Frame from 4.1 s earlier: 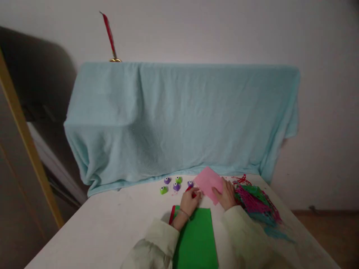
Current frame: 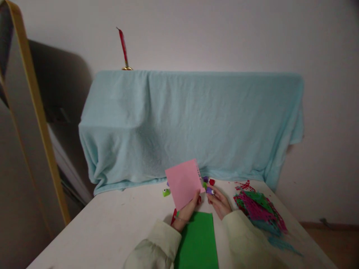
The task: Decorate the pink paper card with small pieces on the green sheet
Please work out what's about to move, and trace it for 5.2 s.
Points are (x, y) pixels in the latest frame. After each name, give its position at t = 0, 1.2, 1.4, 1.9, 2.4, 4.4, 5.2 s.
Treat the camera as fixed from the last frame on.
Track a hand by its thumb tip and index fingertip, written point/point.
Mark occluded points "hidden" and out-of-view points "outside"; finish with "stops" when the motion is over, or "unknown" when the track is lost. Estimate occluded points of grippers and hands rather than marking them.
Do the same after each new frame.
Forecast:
right hand: (209, 195)/(209, 185) (210, 195)/(210, 189) (208, 197)/(207, 190) (207, 197)/(205, 194) (207, 195)/(205, 197) (213, 191)/(210, 189) (213, 191)/(211, 189)

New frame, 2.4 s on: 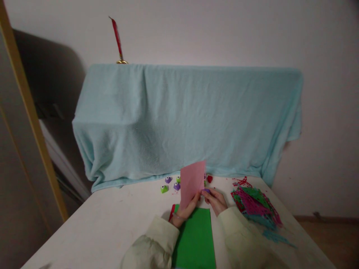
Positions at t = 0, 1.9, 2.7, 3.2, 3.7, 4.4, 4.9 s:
pink paper card: (192, 182) (186, 180) (186, 179) (182, 179) (190, 176) (190, 171) (187, 170)
purple craft punch: (206, 191) (208, 189) (207, 188) (205, 192) (211, 188) stops
left hand: (184, 191)/(189, 182) (196, 191)/(198, 190) (197, 193)/(198, 194) (196, 194)/(196, 192) (196, 187)/(196, 184) (191, 183)/(194, 196) (192, 184)/(197, 190)
right hand: (205, 191)/(203, 193) (211, 187)/(208, 186) (211, 187)/(208, 186) (208, 191)/(204, 188) (209, 188)/(207, 186) (216, 185)/(214, 182) (215, 184)/(211, 185)

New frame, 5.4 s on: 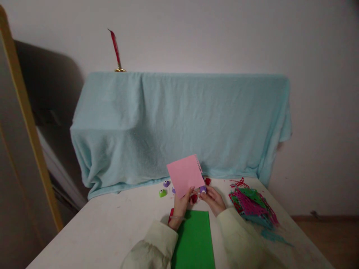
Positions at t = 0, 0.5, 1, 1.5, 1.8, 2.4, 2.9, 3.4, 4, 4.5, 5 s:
pink paper card: (186, 175) (186, 176) (186, 175) (189, 176) (191, 177) (190, 179) (189, 176) (191, 177) stops
left hand: (192, 188)/(195, 194) (192, 188)/(196, 194) (192, 187)/(195, 196) (193, 188)/(196, 198) (193, 190)/(196, 198) (193, 189)/(197, 199) stops

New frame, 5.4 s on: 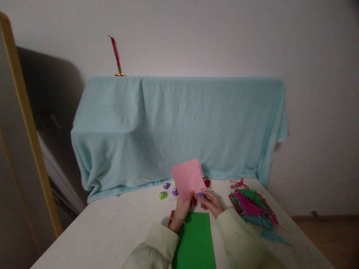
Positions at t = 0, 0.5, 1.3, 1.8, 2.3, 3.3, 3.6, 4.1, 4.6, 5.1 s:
purple craft punch: (201, 195) (205, 195) (209, 194) (207, 199) (204, 200) (204, 200) (204, 200) (204, 200) hidden hidden
red craft punch: (208, 182) (208, 182) (208, 182) (208, 182) (208, 182) (207, 183) (211, 191) (206, 193) (203, 195) (203, 195)
left hand: (193, 191)/(195, 203) (191, 189)/(195, 199) (190, 189)/(195, 198) (190, 189)/(195, 198) (189, 189)/(194, 197) (188, 189)/(191, 196) (188, 189)/(191, 197) (189, 189)/(193, 198) (194, 192)/(196, 201) (195, 192)/(195, 195)
right hand: (200, 198)/(199, 196) (207, 190)/(204, 193) (211, 188)/(207, 191) (203, 196)/(205, 197) (211, 192)/(211, 191) (207, 185)/(208, 180) (215, 190)/(212, 187) (205, 196)/(205, 189) (201, 201)/(203, 193) (201, 199)/(202, 195)

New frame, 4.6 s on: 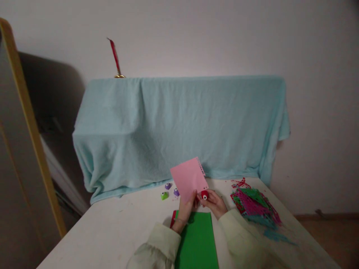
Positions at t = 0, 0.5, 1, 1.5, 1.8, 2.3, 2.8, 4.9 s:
pink paper card: (189, 178) (191, 179) (193, 180) (193, 180) (192, 179) (196, 181) (197, 182) (194, 180)
left hand: (196, 192)/(198, 201) (196, 192)/(196, 195) (198, 195)/(196, 190) (198, 194)/(197, 193) (197, 194)/(196, 193) (199, 195)/(199, 192) (199, 195)/(200, 193) (198, 195)/(197, 191)

